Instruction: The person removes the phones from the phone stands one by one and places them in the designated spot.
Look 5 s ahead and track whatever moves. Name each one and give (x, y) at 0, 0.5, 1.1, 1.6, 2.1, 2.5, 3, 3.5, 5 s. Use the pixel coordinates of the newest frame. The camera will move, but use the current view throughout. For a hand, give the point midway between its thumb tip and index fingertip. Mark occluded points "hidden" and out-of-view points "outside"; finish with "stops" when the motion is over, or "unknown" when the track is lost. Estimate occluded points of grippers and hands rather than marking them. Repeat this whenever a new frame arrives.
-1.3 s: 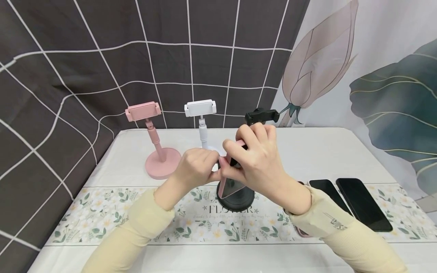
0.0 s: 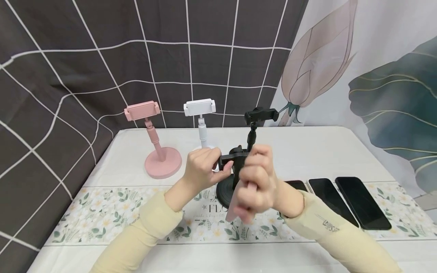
pink-cased smartphone: (238, 197) (263, 208) (323, 182) (369, 185) (398, 202) (399, 207) (400, 206) (393, 200) (385, 201)
left hand: (225, 162) (222, 164) (224, 166) (224, 167) (224, 167) (224, 167) (224, 167) (224, 167) (237, 160)
right hand: (242, 202) (267, 226) (317, 160) (355, 156) (380, 174) (380, 180) (378, 178) (374, 177) (366, 168)

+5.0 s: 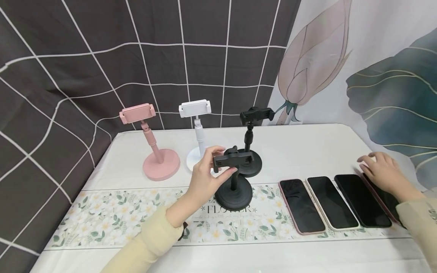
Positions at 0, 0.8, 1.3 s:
pink-cased smartphone: (384, 199) (396, 198) (396, 198)
black phone stand with round base: (234, 180) (239, 181) (275, 160)
left hand: (233, 160) (249, 167) (286, 151)
right hand: (365, 165) (307, 181) (287, 223)

